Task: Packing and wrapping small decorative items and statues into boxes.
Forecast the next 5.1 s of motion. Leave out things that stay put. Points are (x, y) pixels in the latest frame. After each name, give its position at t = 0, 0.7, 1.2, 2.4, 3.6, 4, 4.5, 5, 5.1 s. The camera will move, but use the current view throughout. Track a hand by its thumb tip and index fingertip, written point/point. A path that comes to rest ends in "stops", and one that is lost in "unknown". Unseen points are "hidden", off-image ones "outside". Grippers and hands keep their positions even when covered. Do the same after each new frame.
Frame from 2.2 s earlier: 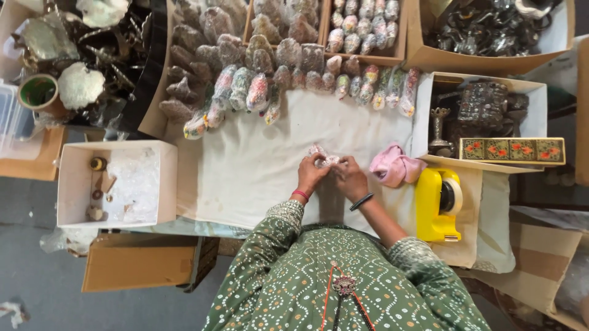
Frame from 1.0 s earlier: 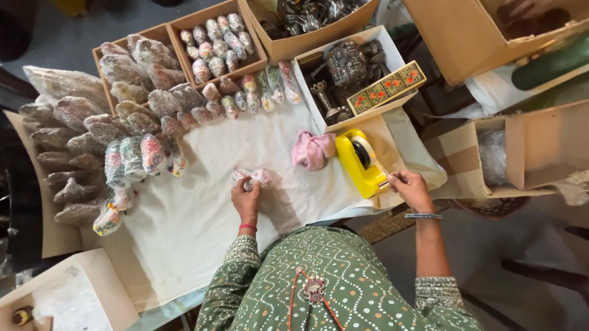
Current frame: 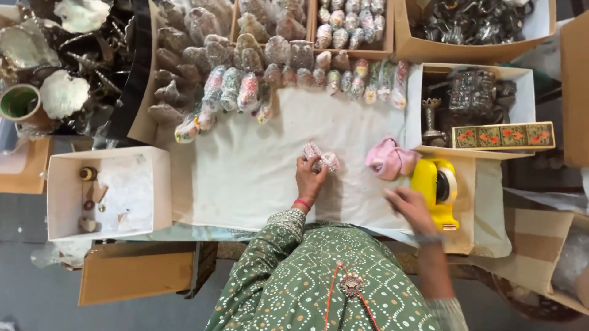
bubble-wrapped pink figurine: (321, 157) (312, 152) (317, 155) (333, 159) (338, 161) (336, 158) (338, 161) stops
left hand: (326, 165)/(320, 157) (324, 163)/(317, 152) (323, 162)/(321, 154) (325, 163)/(326, 155) (329, 169)/(330, 154) (344, 175)/(335, 151) (344, 179)/(328, 149) (342, 179)/(335, 158) (343, 179)/(336, 159)
right hand: (388, 195)/(393, 207) (323, 155)/(330, 155) (330, 161)/(332, 159) (335, 168)/(352, 144) (335, 176)/(351, 145) (346, 172)/(355, 151) (345, 176)/(352, 160) (344, 177)/(346, 157) (344, 177)/(346, 158)

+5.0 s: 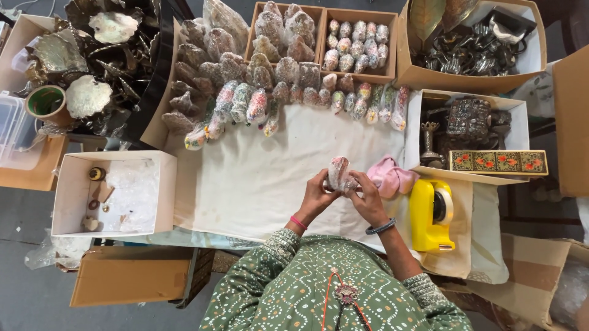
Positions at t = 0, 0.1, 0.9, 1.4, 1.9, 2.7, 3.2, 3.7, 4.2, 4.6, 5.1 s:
bubble-wrapped pink figurine: (340, 176) (340, 176) (343, 170) (347, 171) (349, 172) (343, 171) (338, 169) (339, 170) (341, 171) (352, 173) (349, 171)
left hand: (345, 190)/(339, 171) (346, 191)/(340, 172) (346, 180)/(344, 174) (348, 179)/(345, 176) (346, 175)/(343, 179) (352, 181)/(344, 174) (352, 180)/(338, 168) (350, 178)/(341, 167) (347, 172)/(343, 171) (346, 171)/(347, 177) (339, 168)/(344, 171)
right hand: (347, 189)/(349, 170) (347, 190)/(349, 172) (466, 244)/(468, 241) (460, 240)/(462, 240) (450, 261)/(447, 263) (376, 191)/(374, 198) (358, 173)/(358, 184) (355, 173)/(360, 182) (357, 181)/(364, 182) (356, 180)/(373, 174) (368, 188)/(377, 157)

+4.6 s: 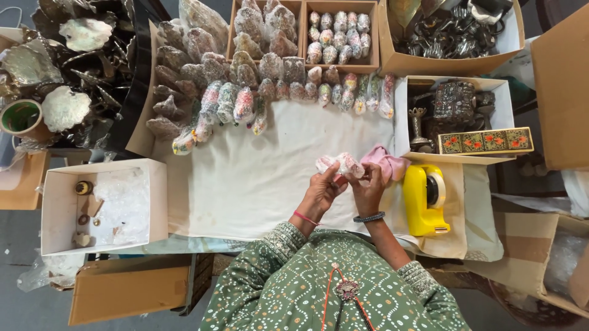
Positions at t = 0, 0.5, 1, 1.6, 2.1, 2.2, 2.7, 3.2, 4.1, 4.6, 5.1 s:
bubble-wrapped pink figurine: (341, 165) (337, 163) (336, 166) (341, 167) (345, 170) (341, 168) (335, 164) (328, 139) (318, 137) (299, 125) (297, 129)
left hand: (334, 164)/(335, 170) (327, 161)/(332, 164) (332, 164)/(336, 170) (329, 163)/(332, 165) (330, 165)/(338, 171) (328, 160)/(340, 167) (327, 165)/(326, 150) (289, 179)/(289, 174) (274, 192)/(281, 193) (281, 196)/(286, 195) (287, 196)/(292, 194)
right hand: (345, 172)/(362, 165) (357, 180)/(364, 148) (340, 173)/(346, 153) (344, 180)/(350, 150) (337, 184)/(351, 151) (336, 186)/(343, 156) (327, 180)/(341, 161) (323, 153)/(333, 148) (314, 149)/(323, 141) (296, 134)/(291, 120) (287, 141)/(294, 110)

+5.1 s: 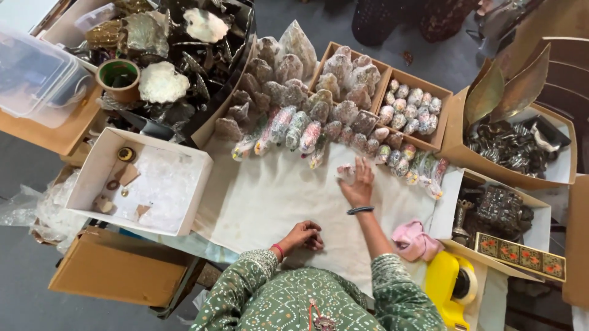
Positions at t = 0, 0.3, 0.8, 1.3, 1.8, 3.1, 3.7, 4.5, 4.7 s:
bubble-wrapped pink figurine: (346, 172) (346, 171) (339, 154) (338, 153) (336, 152) (340, 159) stops
pink cloth: (416, 242) (416, 242) (416, 242) (416, 242) (416, 242) (383, 255) (400, 245) stops
large studded metal box: (501, 206) (501, 206) (501, 206) (501, 206) (501, 206) (501, 206) (501, 206) (538, 221) (579, 239)
left hand: (316, 229)/(320, 229) (317, 230)/(322, 230) (319, 231)/(325, 231) (319, 230)/(325, 230) (319, 229)/(325, 230) (330, 224)/(332, 225) (343, 228)/(347, 231) stops
right hand: (339, 179)/(358, 156) (337, 171)/(351, 162) (333, 162)/(338, 145) (331, 163)/(342, 141) (329, 166)/(350, 138) (373, 263)/(367, 254) (492, 264)/(497, 259) (527, 219)/(557, 218) (568, 235)/outside

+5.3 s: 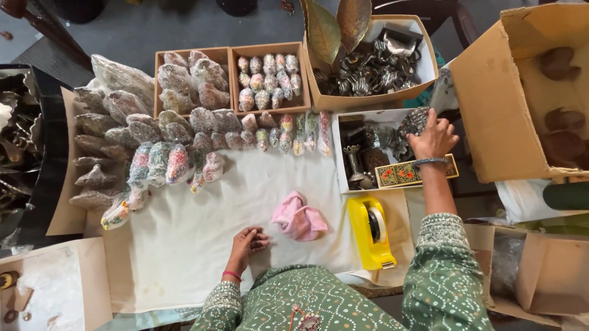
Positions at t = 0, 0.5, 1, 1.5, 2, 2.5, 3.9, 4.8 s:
large studded metal box: (416, 126) (396, 127) (380, 124) (383, 131) stops
long floral painted box: (416, 172) (416, 172) (416, 172) (425, 168) (424, 164) (431, 152) (399, 170) (428, 147)
right hand: (408, 137)/(433, 110) (389, 137)/(412, 110) (382, 140)/(397, 117) (443, 178)/(436, 158) (438, 180)/(437, 152) (434, 176)/(447, 143) (414, 185)/(416, 162) (416, 161)/(449, 144)

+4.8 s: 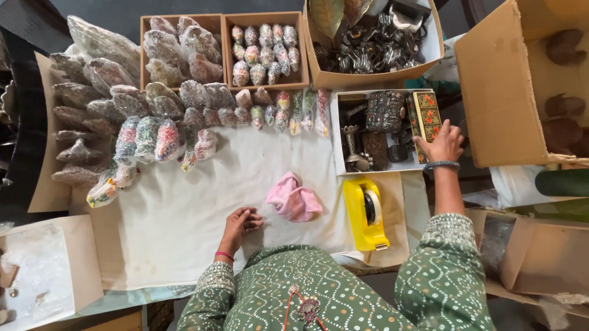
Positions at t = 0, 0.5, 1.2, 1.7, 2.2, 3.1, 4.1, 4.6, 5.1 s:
pink cloth: (294, 198) (294, 198) (294, 198) (294, 198) (284, 184) (277, 182) (263, 176) (255, 169) (256, 174)
small ornate metal box: (398, 154) (394, 147) (351, 164) (266, 181) (268, 174) (271, 171) (263, 175) (262, 175) (263, 171)
left hand: (248, 210)/(254, 209) (249, 210)/(256, 209) (246, 206)/(254, 205) (270, 201)/(254, 176) (273, 183)/(263, 165) (270, 183)/(265, 164) (270, 182)/(264, 164) (270, 180)/(258, 163) (252, 172)/(255, 168)
right hand: (414, 139)/(448, 122) (389, 153)/(405, 150) (364, 158)/(347, 161) (278, 174)/(267, 179) (288, 193)/(288, 177) (285, 191)/(283, 177) (281, 184)/(270, 170) (270, 180)/(262, 166) (266, 176)/(263, 157)

